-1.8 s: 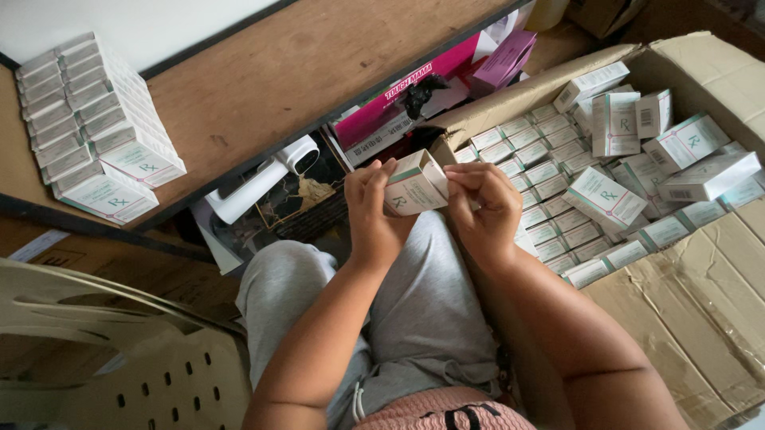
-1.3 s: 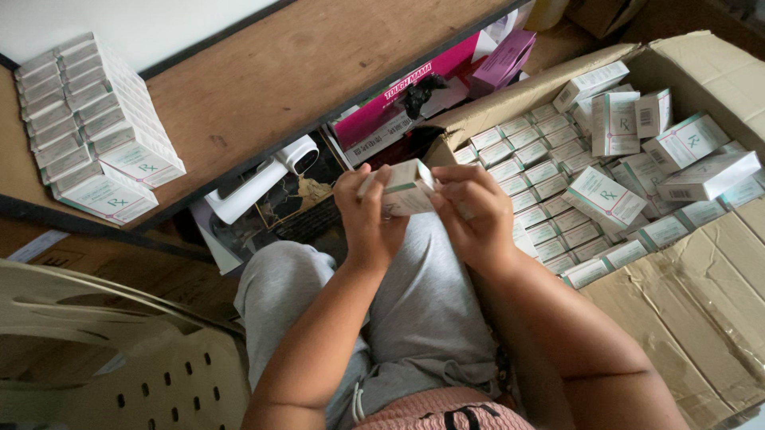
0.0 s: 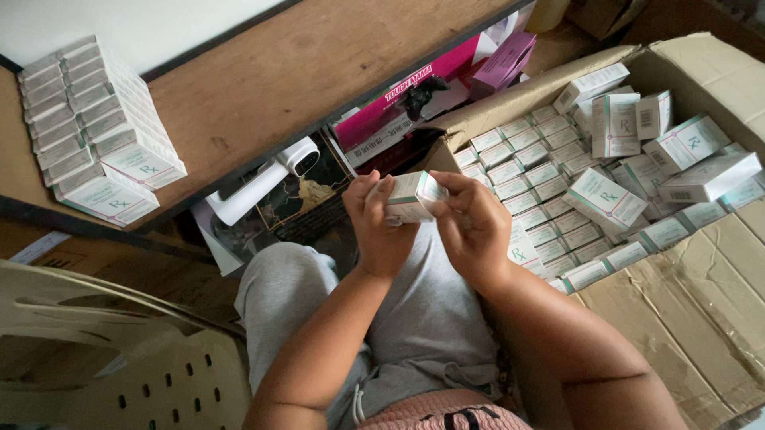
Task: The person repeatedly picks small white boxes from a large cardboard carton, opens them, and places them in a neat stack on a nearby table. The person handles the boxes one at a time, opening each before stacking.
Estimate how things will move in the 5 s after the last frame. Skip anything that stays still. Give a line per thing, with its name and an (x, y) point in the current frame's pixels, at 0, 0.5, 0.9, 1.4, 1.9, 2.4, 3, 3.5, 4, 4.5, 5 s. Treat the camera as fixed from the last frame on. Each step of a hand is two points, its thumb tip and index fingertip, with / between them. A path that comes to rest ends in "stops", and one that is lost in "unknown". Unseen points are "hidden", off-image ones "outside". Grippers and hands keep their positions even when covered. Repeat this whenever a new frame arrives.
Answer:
small white Rx medicine box: (412, 197) (401, 186) (400, 188) (393, 189) (293, 189) (76, 196) (128, 192) (152, 165) stops
small white Rx medicine box: (605, 199) (605, 199) (605, 199) (605, 199) (605, 199) (605, 199) (605, 199) (605, 199) (562, 165) (443, 187) (445, 197)
left hand: (424, 201)/(388, 179) (415, 196)/(374, 170) (409, 196)/(371, 174) (410, 193)/(365, 176) (337, 182)/(292, 173) (200, 224)/(76, 226) (212, 247)/(130, 236) (431, 209)/(429, 187) (454, 207)/(451, 185) (444, 210)/(443, 176) (445, 220)/(438, 168)
right hand: (438, 201)/(448, 205) (429, 201)/(433, 191) (434, 202)/(432, 194) (416, 227)/(419, 215) (333, 184)/(327, 169) (133, 192)/(117, 187) (193, 209)/(182, 165) (462, 190)/(457, 174) (563, 202)/(598, 162) (461, 218)/(485, 153) (468, 208)/(471, 183)

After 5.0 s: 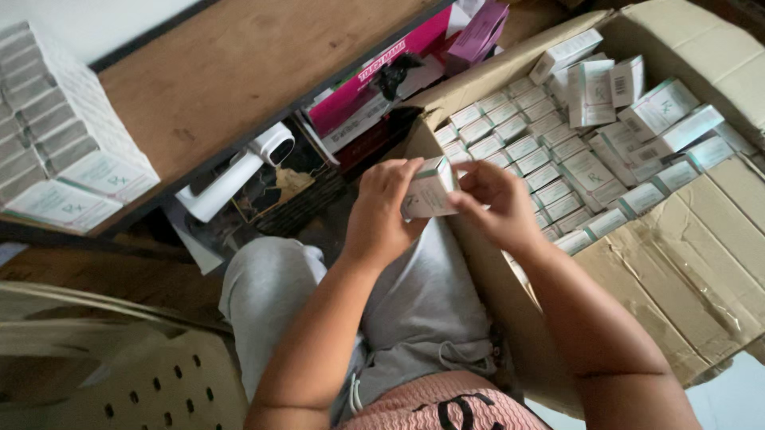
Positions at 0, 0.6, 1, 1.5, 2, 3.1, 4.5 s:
small white Rx medicine box: (430, 189) (434, 193) (431, 189) (429, 177) (425, 180) (432, 191) (109, 164)
left hand: (429, 209)/(421, 157) (417, 210)/(427, 164) (413, 211)/(417, 161) (396, 203)/(400, 151) (418, 204)/(404, 154) (431, 207)/(420, 161) (243, 241)/(133, 211)
right hand: (453, 196)/(454, 169) (476, 199)/(471, 159) (461, 202)/(446, 191) (463, 177)/(461, 174) (446, 194)/(440, 176) (460, 195)/(462, 192) (172, 146)/(129, 133)

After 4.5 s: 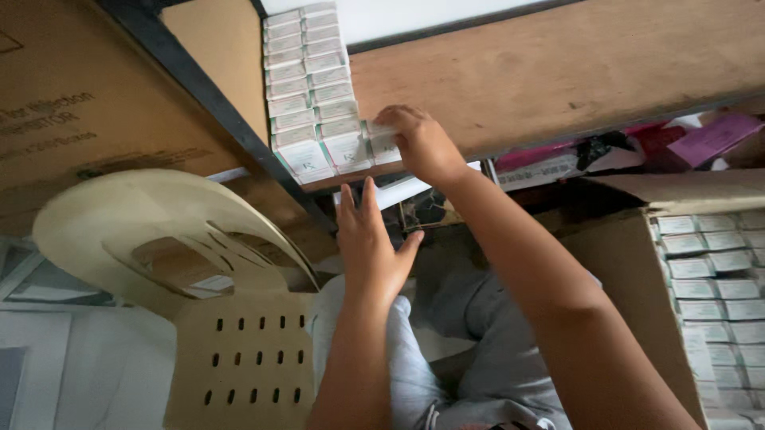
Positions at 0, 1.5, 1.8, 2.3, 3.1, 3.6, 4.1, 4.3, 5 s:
small white Rx medicine box: (382, 141) (384, 124) stops
small white Rx medicine box: hidden outside (679, 244) (654, 262) (626, 281) (646, 295) (638, 293) (638, 293) (593, 237)
left hand: (421, 236)/(365, 179) (634, 291)/(645, 274) (662, 287)/(651, 233) (651, 316)/(640, 236) (604, 266)/(614, 262) (647, 278)/(616, 271) (648, 279)/(613, 274) (648, 281)/(611, 275) (587, 259)/(570, 213)
right hand: (401, 138)/(381, 118) outside (709, 274)/(733, 230) (668, 274)/(689, 248) (640, 318)/(667, 312) (644, 331)/(687, 340) (642, 330)/(682, 329) (644, 326)/(680, 326) (602, 260)/(611, 224)

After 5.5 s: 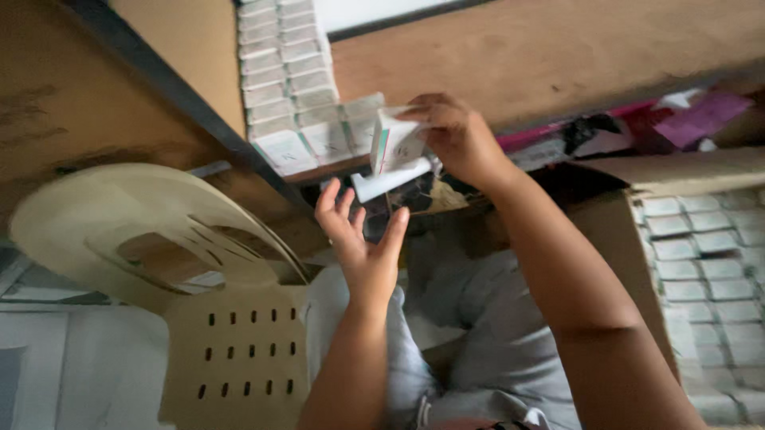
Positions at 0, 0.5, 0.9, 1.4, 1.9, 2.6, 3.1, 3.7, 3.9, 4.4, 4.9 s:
small white Rx medicine box: (363, 119) (364, 103) (358, 85) (359, 76) stops
small white Rx medicine box: (398, 140) (370, 132) (364, 116) (367, 105) stops
small white Rx medicine box: hidden hidden hidden hidden outside (630, 250) (627, 257) (617, 270) (626, 278) (606, 247) (617, 256)
left hand: (403, 213)/(338, 183) (387, 225)/(350, 201) (401, 226)/(366, 201) (485, 206)/(468, 192) (725, 346)/(742, 322) (622, 257)/(623, 212) (616, 266)/(636, 227) (607, 262)/(610, 243) (624, 278)/(607, 243) (616, 264)/(633, 271) (589, 236)/(635, 217)
right hand: (423, 133)/(409, 124) (371, 153)/(383, 68) (371, 129)/(376, 60) (487, 222)/(474, 201) outside (665, 265)/(691, 239) (632, 284)/(662, 264) (628, 307)/(660, 319) (617, 331)/(632, 329) (663, 290)/(629, 269) (646, 305)/(630, 286)

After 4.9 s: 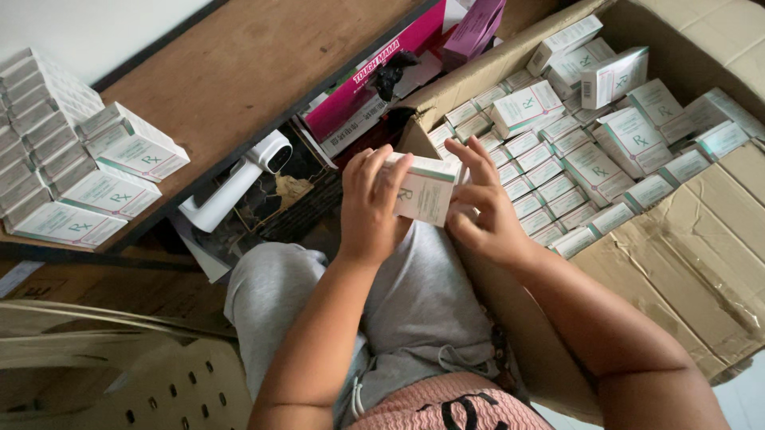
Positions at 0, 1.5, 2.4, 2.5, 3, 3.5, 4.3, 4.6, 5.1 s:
small white Rx medicine box: (103, 119) (103, 119) (103, 119) (103, 119) (103, 119) (103, 119) (78, 109) (85, 102) (85, 102)
small white Rx medicine box: (139, 147) (139, 147) (139, 147) (139, 147) (139, 147) (139, 147) (101, 130) (96, 118) (96, 118)
small white Rx medicine box: (420, 189) (421, 185) (401, 187) (373, 182) (150, 185) (150, 163) (139, 156) (137, 146) (137, 146)
left hand: (397, 181)/(410, 151) (427, 193)/(393, 166) (425, 207)/(382, 170) (401, 196)/(350, 169) (213, 236)/(147, 241) (207, 253)/(161, 242) (224, 241)/(193, 229) (286, 205)/(263, 195) (440, 183)/(426, 171)
right hand: (457, 220)/(442, 210) (450, 200)/(460, 169) (425, 198)/(419, 177) (404, 201)/(394, 175) (192, 187)/(143, 158) (172, 181)/(144, 85) (165, 185)/(137, 83) (291, 193)/(262, 161) (520, 104)/(557, 67)

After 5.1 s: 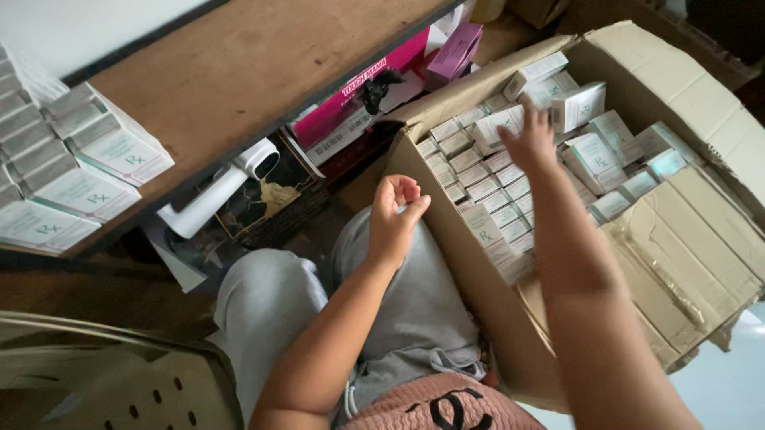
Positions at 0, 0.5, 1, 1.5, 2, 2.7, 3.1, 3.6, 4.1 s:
small white Rx medicine box: (500, 127) (479, 145) (421, 196) (419, 199) (426, 209) (414, 205) (288, 191) (139, 167) (139, 168)
left hand: (427, 199)/(414, 188) (434, 203)/(397, 164) (408, 205)/(413, 182) (413, 218)/(425, 195) (399, 221)/(415, 192) (403, 212)/(410, 192) (287, 219)/(231, 188) (206, 254)/(147, 246) (236, 227)/(195, 216)
right hand: (495, 129)/(528, 99) (501, 145)/(495, 129) (424, 223)/(435, 188) (437, 215)/(452, 197) (431, 221)/(456, 217) (429, 227)/(431, 188) (316, 194)/(307, 159) (166, 167)/(131, 134) (197, 197)/(172, 149)

